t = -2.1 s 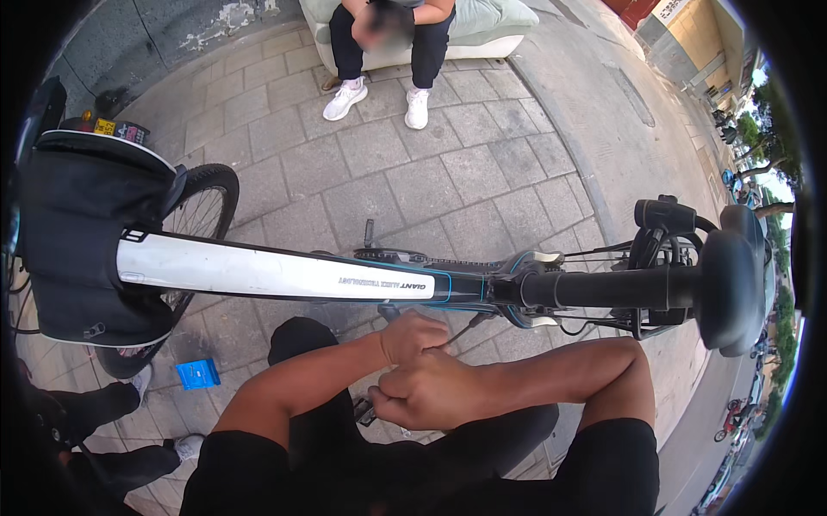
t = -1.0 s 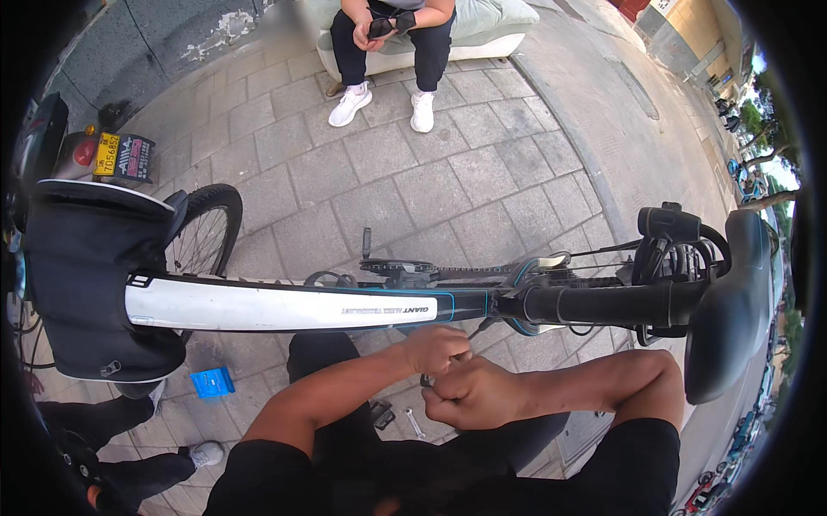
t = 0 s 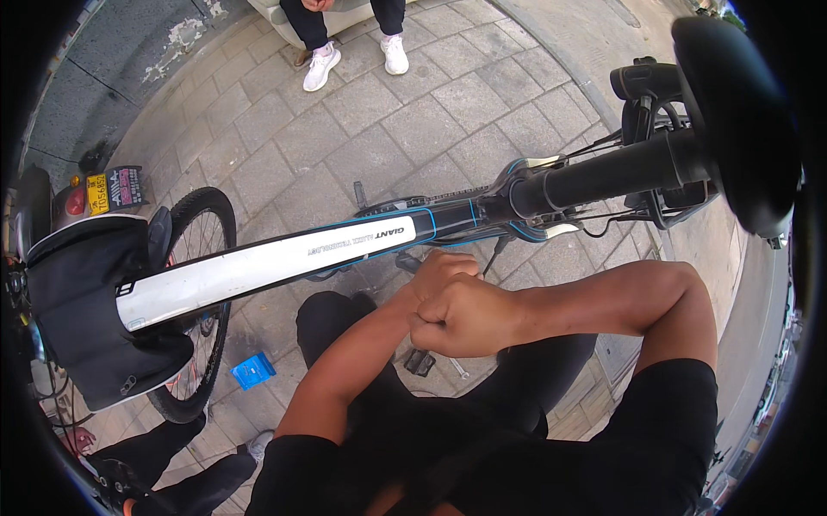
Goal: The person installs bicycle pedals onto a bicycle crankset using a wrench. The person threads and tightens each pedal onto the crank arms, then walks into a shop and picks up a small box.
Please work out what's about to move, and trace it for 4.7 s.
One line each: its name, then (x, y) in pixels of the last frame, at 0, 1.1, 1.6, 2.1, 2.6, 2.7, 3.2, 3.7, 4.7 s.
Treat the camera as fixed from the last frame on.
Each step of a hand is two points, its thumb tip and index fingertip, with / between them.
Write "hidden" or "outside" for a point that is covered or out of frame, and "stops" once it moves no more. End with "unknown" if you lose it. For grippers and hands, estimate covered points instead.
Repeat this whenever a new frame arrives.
silver open-end wrench: hidden (593, 360) (596, 354) (598, 348) (599, 343) (602, 333) (614, 340) (628, 350) (578, 307)
black platform pedal: hidden (481, 305) (475, 300) (475, 300) (475, 300) (475, 300) (475, 300) (487, 312) (460, 292)
black platform pedal: (419, 362) (419, 362) (434, 355) (490, 351) (537, 321) (534, 314) (554, 315) (567, 350) (517, 319)
round wire-frame stool: hidden (436, 411) (436, 411) (436, 411) (439, 413) (441, 406) (457, 385) stops
left hand: (479, 287)/(459, 283) (481, 335)/(477, 329) (445, 348)/(441, 342) (498, 360)/(498, 358) (499, 415)/(483, 412) (486, 437)/(477, 435) (501, 374)/(481, 374) (513, 337)/(501, 333) (447, 311)/(447, 311)
right hand: (418, 325)/(453, 332) (611, 335)/(602, 348) (622, 318)/(614, 336) (563, 349)/(567, 346) (568, 349)/(566, 348) (572, 342)/(567, 342) (565, 321)/(567, 312) (575, 362)/(585, 353) (527, 329)/(532, 320)

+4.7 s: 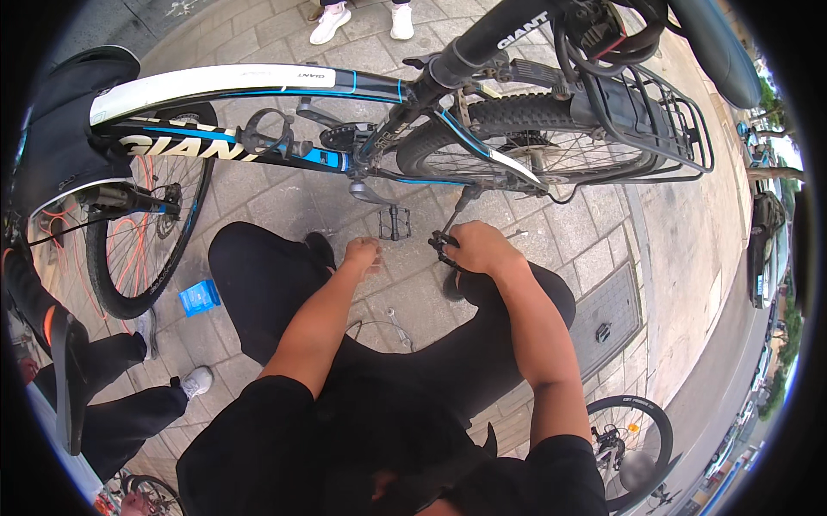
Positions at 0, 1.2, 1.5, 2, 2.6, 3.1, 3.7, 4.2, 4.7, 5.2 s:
silver open-end wrench: (514, 236) hidden hidden hidden (779, 250) hidden hidden hidden hidden hidden
black platform pedal: (445, 248) (415, 274) (400, 266) stops
black, white and blue Giant bicycle: (355, 133) (355, 133) (355, 133) (350, 136) (376, 130) (363, 179) (371, 190) (372, 193) (384, 149) (356, 112)
left hand: (376, 240)/(377, 243) (380, 186)/(380, 187) (292, 386)/(253, 273) (383, 78)/(328, 92) (344, 28)/(326, 41) (324, 265)/(339, 256) (319, 236)/(320, 221) (223, 119)/(250, 133) (251, 105)/(286, 116) (301, 185)/(313, 189)
right hand: (449, 248)/(458, 244) (432, 286)/(435, 277) (413, 281)/(420, 266) (433, 279)/(439, 264) (730, 145)/(730, 137) (673, 129)/(676, 104) (680, 121)/(688, 93) (673, 116)/(682, 85) (650, 87)/(658, 48) (608, 23)/(618, 27)

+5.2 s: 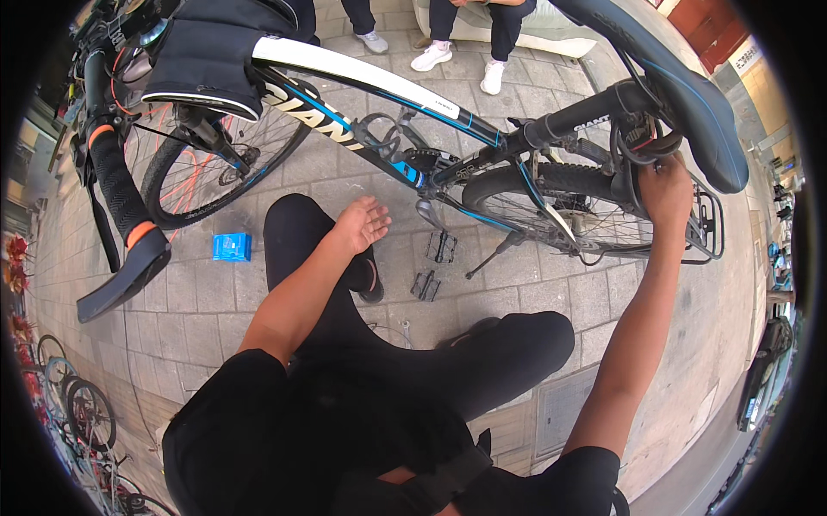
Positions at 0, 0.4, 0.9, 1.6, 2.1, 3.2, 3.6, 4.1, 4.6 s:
silver open-end wrench: hidden hidden hidden (477, 282) (518, 305) (563, 274) (562, 292) (553, 308) (559, 295)
black platform pedal: (425, 286) (425, 286) (425, 286) (425, 286) (425, 286) (425, 286) (436, 268) (434, 323) (454, 349)
left hand: (372, 196)/(379, 203) (367, 189)/(377, 193) (419, 230)/(422, 237) (409, 142)/(408, 127) (466, 245)/(477, 265) (429, 301)/(416, 292) (443, 278)/(424, 253) (445, 333)/(435, 331) (468, 365)/(458, 364)
right hand: (645, 153)/(655, 156) (644, 146)/(651, 150) (631, 251)/(627, 256) (474, 271)/(470, 292) (622, 324)/(582, 341) (561, 294)/(558, 301) (559, 314)/(563, 319) (552, 326)/(552, 335) (560, 314)/(559, 321)

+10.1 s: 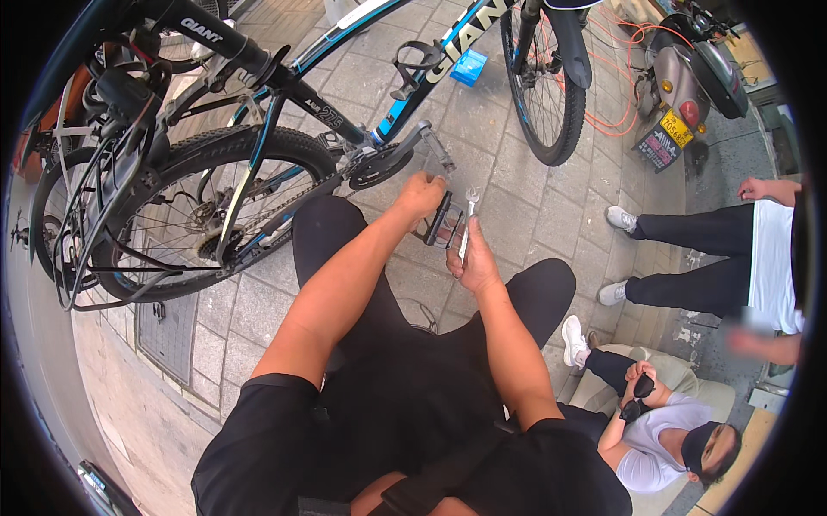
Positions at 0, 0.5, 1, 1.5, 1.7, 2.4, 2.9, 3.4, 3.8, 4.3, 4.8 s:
silver open-end wrench: (467, 230) (451, 233) (494, 141) (462, 124) (442, 124) (420, 148) (410, 153) (402, 157) (403, 180) (400, 173) hidden
black platform pedal: (442, 223) (439, 246) (445, 278) stops
worn silver pedal: (441, 152) (437, 153) (453, 152) (456, 151) (455, 151) (451, 157) (446, 132) (455, 148) stops
left hand: (441, 178)/(435, 183) (449, 160)/(433, 161) (449, 151)/(449, 151) (448, 150)/(451, 152) (449, 151)/(451, 154) (451, 148)/(450, 147) (440, 133)/(443, 140) (440, 125)/(450, 143) (422, 134)/(444, 145) (419, 129)/(447, 143) (419, 105)/(416, 108)
right hand: (466, 220)/(454, 233) (444, 246)/(444, 253) (498, 162)/(493, 161) (486, 121)/(488, 121) (454, 114)/(459, 113) (352, 105)/(385, 112) (324, 126)/(361, 134) outside (395, 99)/(400, 126) (368, 188)/(359, 186) (459, 158)/(460, 150)

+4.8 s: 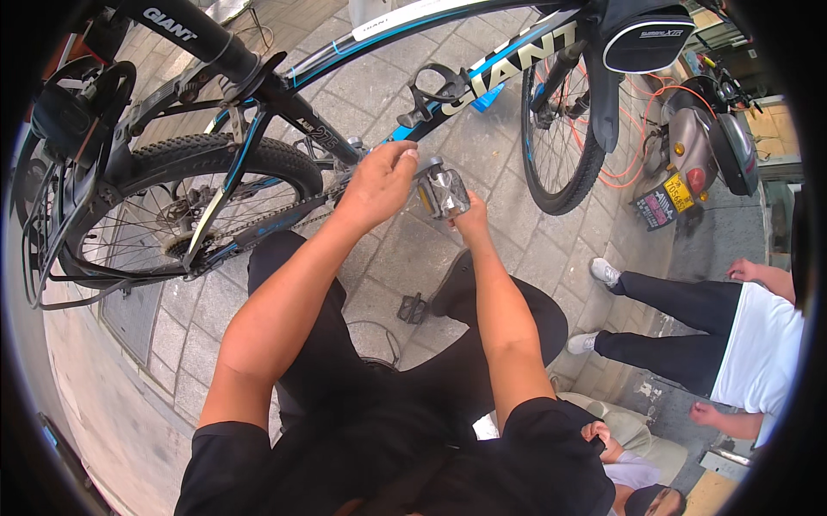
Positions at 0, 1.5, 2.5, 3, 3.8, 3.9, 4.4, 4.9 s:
silver open-end wrench: hidden (389, 199) (446, 175) (423, 210) (375, 248) (375, 248) (379, 247) (389, 245)
left hand: (417, 153)/(412, 151) (392, 130)/(410, 164) (395, 144)/(409, 169) (390, 145)/(406, 170) (425, 161)/(421, 154) (428, 162)/(427, 150) (424, 144)/(430, 128) (417, 159)/(423, 141)
right hand: (446, 204)/(449, 194) (359, 228)/(357, 205) (447, 143)/(451, 158) (412, 211)/(414, 206) (408, 244)/(414, 246) (391, 256)/(398, 258) (377, 268)/(386, 266) (393, 270)/(402, 267)

